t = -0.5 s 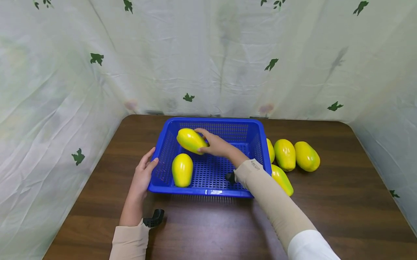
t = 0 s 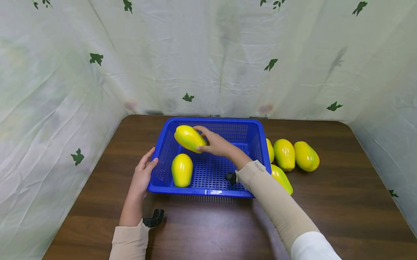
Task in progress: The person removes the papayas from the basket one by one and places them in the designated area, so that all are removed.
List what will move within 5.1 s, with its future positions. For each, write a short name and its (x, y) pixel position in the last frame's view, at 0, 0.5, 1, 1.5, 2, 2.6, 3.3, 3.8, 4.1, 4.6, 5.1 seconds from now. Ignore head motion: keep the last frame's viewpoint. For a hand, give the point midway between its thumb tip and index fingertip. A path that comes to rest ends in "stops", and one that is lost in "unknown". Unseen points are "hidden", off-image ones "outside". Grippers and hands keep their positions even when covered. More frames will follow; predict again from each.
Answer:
yellow-green papaya: (190, 139) (191, 136) (192, 131) (194, 128) (201, 123) (216, 120) (235, 120) (245, 123) (251, 124) (264, 127) (277, 134)
right hand: (189, 138) (189, 136) (190, 131) (193, 128) (200, 124) (216, 123) (235, 124) (246, 127) (252, 128) (266, 131) (278, 137)

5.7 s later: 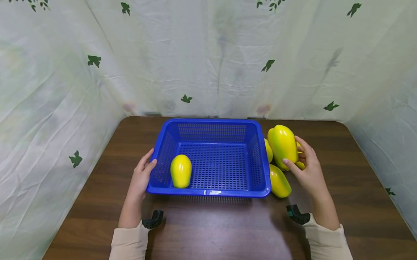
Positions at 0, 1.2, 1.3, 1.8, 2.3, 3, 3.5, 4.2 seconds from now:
yellow-green papaya: (283, 146) (295, 173) (296, 175) (297, 183) stops
right hand: (284, 149) (295, 176) (296, 178) (297, 184) (295, 186) (296, 182) (301, 176) (298, 161)

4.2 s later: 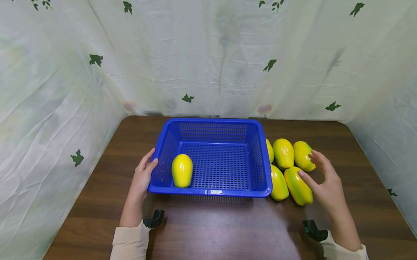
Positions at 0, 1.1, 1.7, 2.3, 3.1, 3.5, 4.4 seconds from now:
right hand: (299, 161) (278, 139) (250, 132) (221, 129) (193, 142) (187, 148) (180, 157)

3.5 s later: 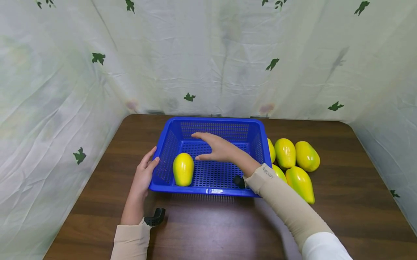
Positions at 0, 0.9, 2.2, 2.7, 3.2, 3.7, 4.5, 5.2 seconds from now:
yellow-green papaya: (184, 169) (184, 169) (189, 171) (191, 171) (190, 166) (191, 162) (193, 152) (200, 141)
right hand: (188, 147) (182, 156) (184, 163) (185, 166) (187, 161) (189, 157) (193, 149) (201, 140)

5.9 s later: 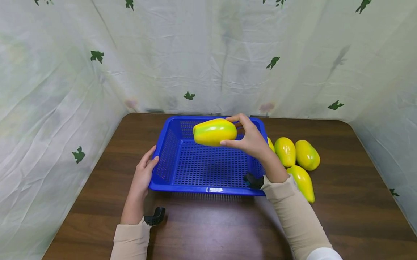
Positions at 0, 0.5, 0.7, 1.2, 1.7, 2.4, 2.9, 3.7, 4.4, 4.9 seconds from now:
yellow-green papaya: (215, 132) (232, 130) (241, 129) (260, 132) (277, 137) (294, 145) (309, 156) (323, 175) (322, 185) (320, 186)
right hand: (218, 131) (235, 130) (244, 130) (264, 134) (281, 140) (298, 148) (311, 159) (325, 179) (324, 191) (323, 189)

